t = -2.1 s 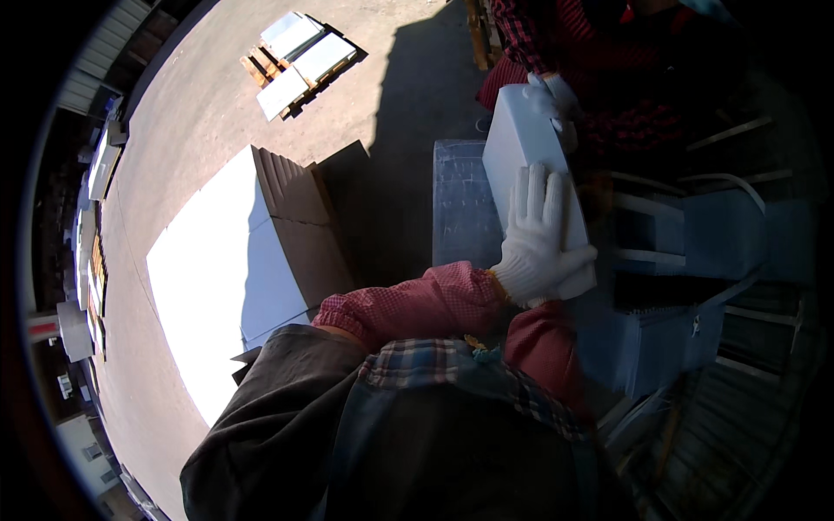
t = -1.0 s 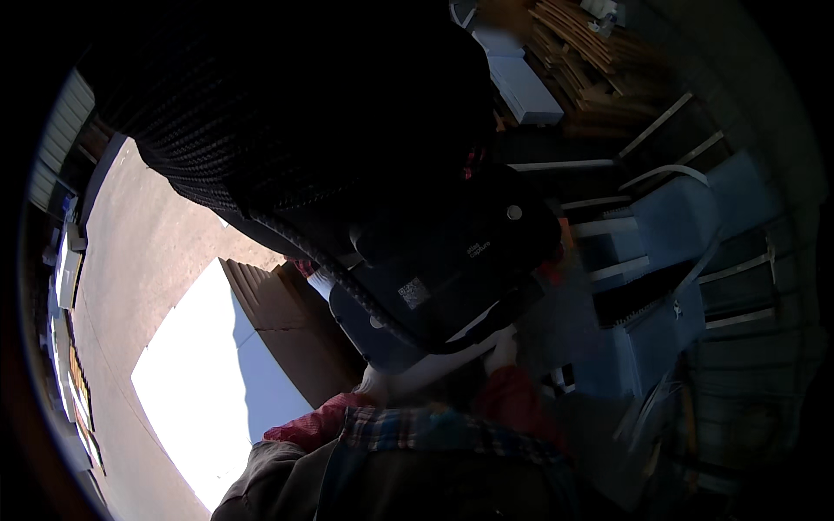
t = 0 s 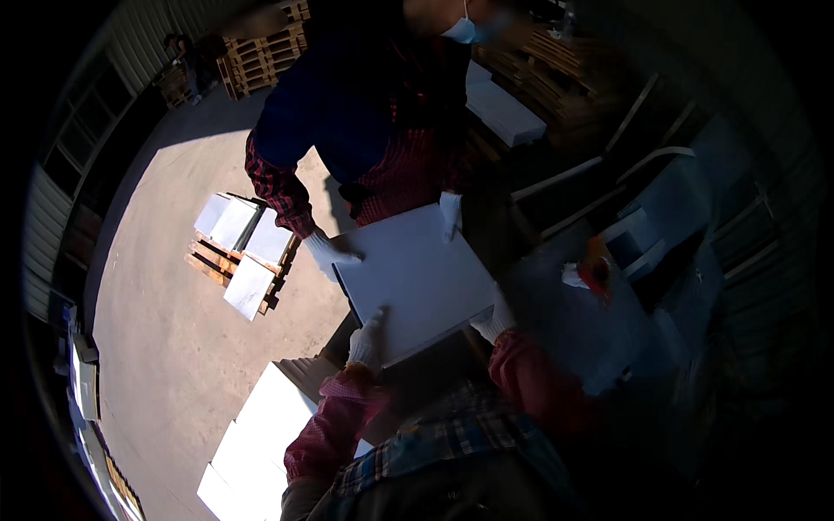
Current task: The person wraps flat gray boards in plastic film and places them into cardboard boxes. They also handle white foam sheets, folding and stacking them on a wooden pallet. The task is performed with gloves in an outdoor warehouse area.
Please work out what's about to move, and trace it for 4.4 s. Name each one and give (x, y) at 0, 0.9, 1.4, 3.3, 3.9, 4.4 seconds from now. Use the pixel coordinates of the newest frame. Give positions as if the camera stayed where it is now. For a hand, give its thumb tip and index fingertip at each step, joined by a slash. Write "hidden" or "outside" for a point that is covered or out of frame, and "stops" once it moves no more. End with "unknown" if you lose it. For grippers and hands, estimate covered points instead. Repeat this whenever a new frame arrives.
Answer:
flat white cardboard box: (414, 283) (370, 149) (395, 99) (498, 57) (513, 83) (510, 90)
left hand: (378, 311)/(385, 314) (352, 242)/(342, 249) (354, 174)/(366, 185) (475, 102)/(474, 109) (479, 116)/(480, 123) (479, 112)/(480, 120)
right hand: (496, 282)/(481, 280) (421, 193)/(413, 198) (420, 127)/(413, 139) (509, 87)/(506, 98) (519, 107)/(521, 116) (490, 116)/(486, 127)

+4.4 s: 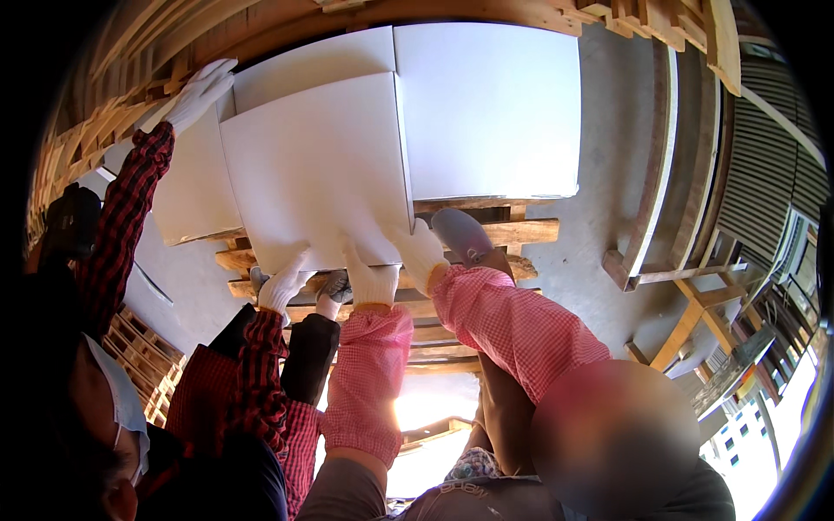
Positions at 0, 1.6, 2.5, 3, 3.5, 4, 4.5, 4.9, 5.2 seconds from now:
left hand: (341, 235)/(358, 223) (307, 466)/(327, 472) (626, 443)/(633, 422) (657, 434)/(666, 416) (674, 416)/(683, 397) (691, 418)/(699, 402) (694, 425)/(696, 415) (685, 425)/(689, 419) (689, 410)/(685, 413)
right hand: (383, 225)/(404, 227) (523, 419)/(525, 413) (604, 465)/(600, 460) (615, 452)/(608, 447) (641, 450)/(634, 447) (658, 437)/(660, 432) (692, 416)/(697, 407) (718, 392)/(716, 386) (738, 366)/(735, 359)

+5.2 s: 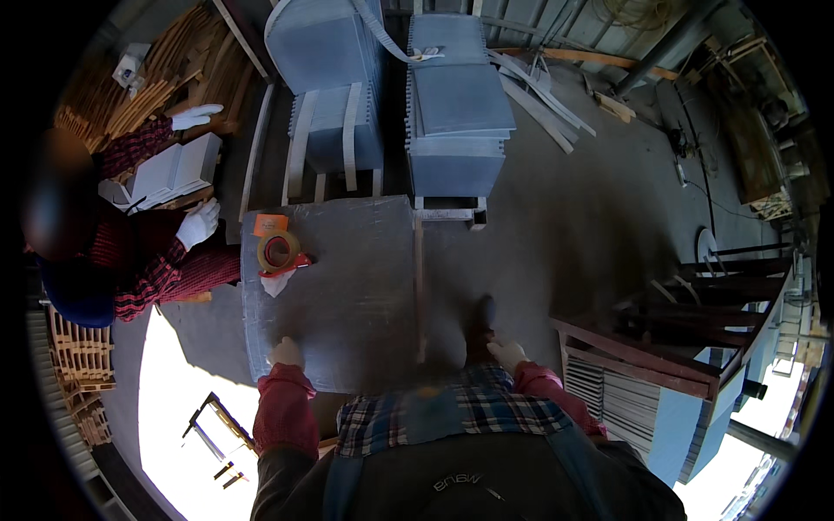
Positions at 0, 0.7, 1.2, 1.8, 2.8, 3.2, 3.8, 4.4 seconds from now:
flat gray board: (460, 98) (460, 98) (460, 98) (460, 98) (449, 92) (447, 76) (446, 111) (433, 219)
left hand: (297, 348)/(286, 346) (435, 300)/(425, 308) (440, 191)/(431, 200) (448, 221)/(451, 235) (466, 127)/(466, 139) (458, 81)/(455, 83) (479, 105)/(463, 104) (476, 234)/(453, 225)
right hand: (489, 342)/(491, 338) (549, 300)/(548, 298) (541, 222)/(541, 226) (505, 140)/(512, 141) (498, 91)/(499, 111) (493, 80)/(493, 102) (454, 79)/(456, 73) (428, 136)/(418, 120)

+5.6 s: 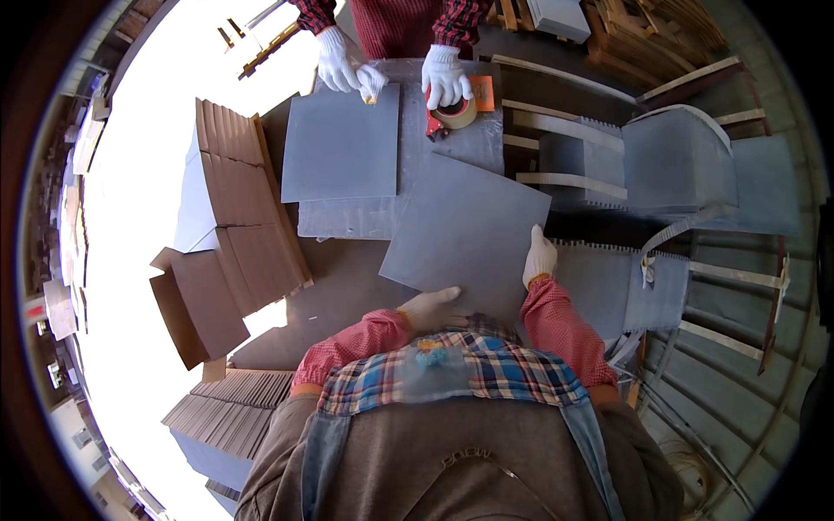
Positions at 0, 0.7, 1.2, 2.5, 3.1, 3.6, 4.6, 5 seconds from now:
flat gray board: (467, 237) (468, 209) (471, 202) (462, 186) stops
clear plastic film sheet: hidden hidden hidden (205, 300) (167, 299) (196, 237) (314, 157) (337, 143)
left hand: (458, 285)/(471, 296) (468, 273)/(472, 286) (403, 306)/(405, 299) (210, 325)/(195, 319) (176, 296)/(184, 302) (228, 264)/(228, 269) (365, 156)/(362, 166) (391, 145)/(388, 156)
right hand: (538, 225)/(529, 236) (523, 183)/(529, 189) (431, 298)/(423, 270) (352, 274)/(357, 266) (206, 270)/(215, 270) (203, 227)/(206, 219) (361, 117)/(366, 109) (384, 108)/(390, 98)

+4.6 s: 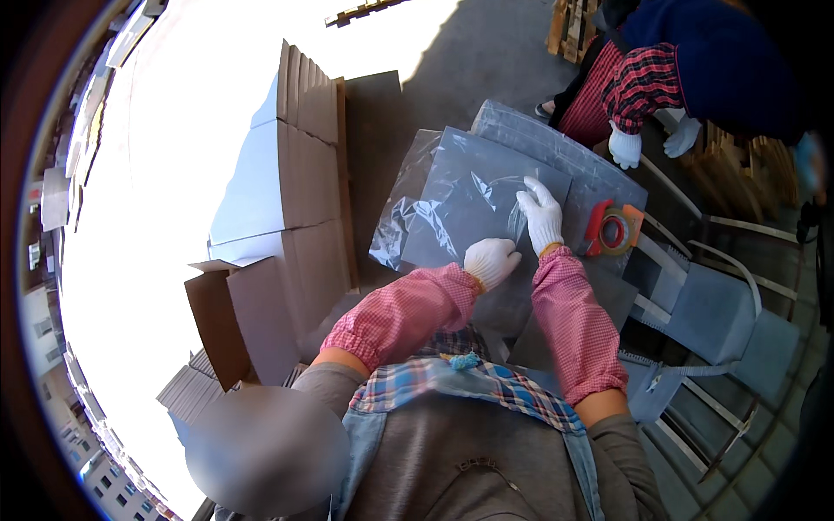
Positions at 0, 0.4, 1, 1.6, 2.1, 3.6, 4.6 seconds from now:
clear plastic film sheet: (450, 215) (476, 213) (476, 228) stops
left hand: (519, 255)/(506, 257) (547, 253)/(535, 257) (524, 242)/(518, 229) (503, 265)/(522, 218) (508, 267)/(535, 219) (508, 271)/(530, 218) (508, 294)/(529, 286)
right hand: (520, 195)/(523, 183) (543, 193)/(549, 180) (546, 198)/(552, 184) (524, 209)/(533, 189) (547, 189)/(565, 180) (536, 209)/(543, 201) (524, 245)/(532, 191)

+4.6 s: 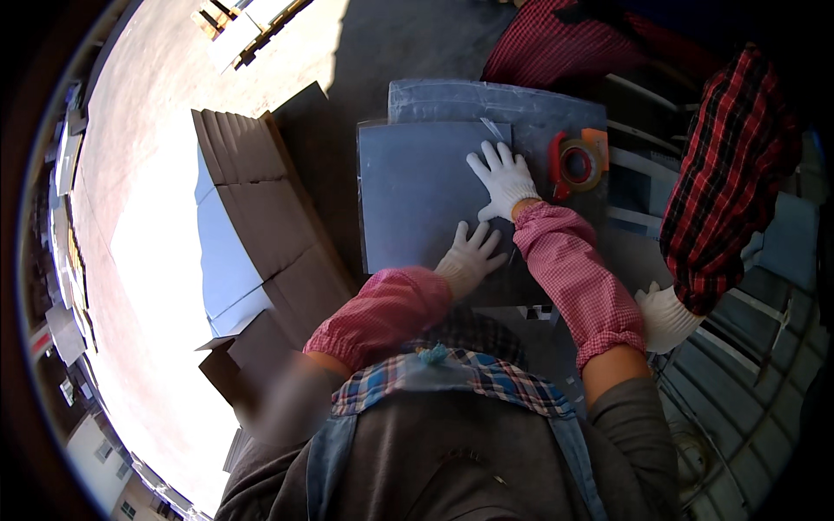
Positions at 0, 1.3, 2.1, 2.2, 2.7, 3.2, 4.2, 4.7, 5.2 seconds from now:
flat gray board: hidden (451, 115) (435, 162) (432, 190) stops
clear plastic film sheet: (437, 202) (436, 239) (436, 239) (436, 239) hidden hidden hidden hidden hidden
left hand: (485, 269)/(505, 253) (375, 219)/(378, 160) (356, 205)/(340, 182) (352, 215)/(333, 195) (343, 266)/(330, 251) (378, 306)/(368, 306) (509, 373)/(499, 353) (472, 378)/(457, 367) (490, 375)/(473, 364)
right hand: (486, 212)/(474, 156) (508, 247)/(506, 193) (510, 240)/(522, 218) (509, 242)/(520, 218) (518, 259)/(526, 244) (510, 334)/(522, 326) (572, 355)/(578, 346) (584, 331)/(595, 324) (585, 333)/(595, 323)

